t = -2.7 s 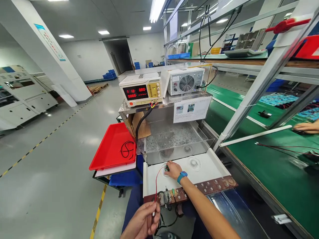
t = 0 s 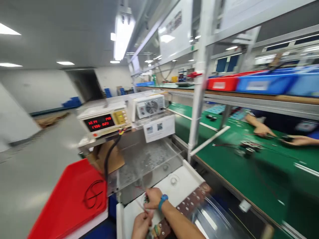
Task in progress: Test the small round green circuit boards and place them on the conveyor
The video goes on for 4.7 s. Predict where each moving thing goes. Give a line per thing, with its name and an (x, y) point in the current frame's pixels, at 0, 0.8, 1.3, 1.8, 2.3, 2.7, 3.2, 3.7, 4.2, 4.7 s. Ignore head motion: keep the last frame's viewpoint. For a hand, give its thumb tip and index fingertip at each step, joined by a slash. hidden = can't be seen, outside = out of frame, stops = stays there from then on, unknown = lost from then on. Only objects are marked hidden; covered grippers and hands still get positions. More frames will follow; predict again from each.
small round green circuit board with red-black lead: (147, 198) (253, 154) hidden hidden hidden hidden hidden hidden hidden hidden
small round green circuit board with red-black lead: hidden hidden outside (310, 221) (150, 190) (142, 204) (147, 200) stops
right hand: (146, 206)/(147, 198) (245, 155)/(251, 155) unknown

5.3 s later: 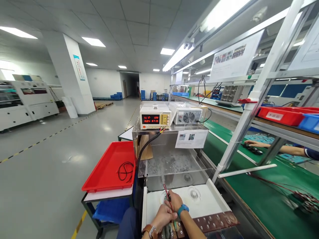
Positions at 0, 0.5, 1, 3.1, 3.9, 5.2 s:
small round green circuit board with red-black lead: hidden hidden hidden outside (168, 190) (174, 191)
left hand: (180, 215)/(172, 218) (181, 214)/(172, 219) (180, 213)/(171, 218) (201, 201)/(201, 201) outside (179, 212)/(175, 210)
right hand: (167, 201)/(167, 196) (168, 201)/(167, 196) (168, 201)/(167, 196) outside (164, 196)/(168, 193) (168, 201)/(169, 195)

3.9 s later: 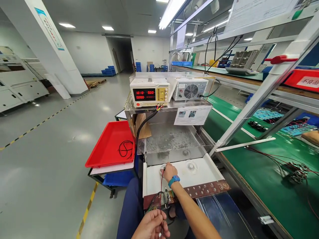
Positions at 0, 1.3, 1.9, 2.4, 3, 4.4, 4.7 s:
small round green circuit board with red-black lead: (165, 169) (168, 169) (168, 169) (168, 169) (167, 170) (293, 181) hidden
left hand: (164, 213)/(164, 218) (176, 184)/(172, 182) (175, 185)/(172, 183) stops
right hand: (162, 170)/(166, 167) (166, 173)/(167, 169) (166, 174)/(167, 168) (165, 174)/(167, 168) (166, 173)/(167, 168) (289, 180)/(295, 185) outside

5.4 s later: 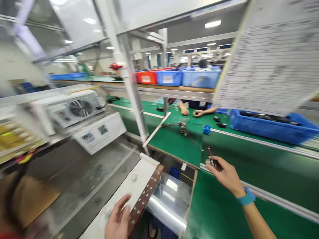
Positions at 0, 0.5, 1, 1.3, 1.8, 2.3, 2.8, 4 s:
small round green circuit board with red-black lead: (212, 163) (103, 210) (99, 226) (96, 227) (95, 227) (91, 228) (98, 222) (96, 225)
left hand: (128, 205)/(127, 195) outside outside outside/(91, 224) outside outside (111, 230)/(110, 234) (110, 228)/(108, 238)
right hand: (208, 166)/(209, 161) (105, 217)/(109, 207) (100, 231)/(106, 216) (98, 232)/(106, 215) (102, 229)/(106, 215) (104, 226)/(107, 215) (104, 225)/(107, 214) (103, 227)/(102, 219)

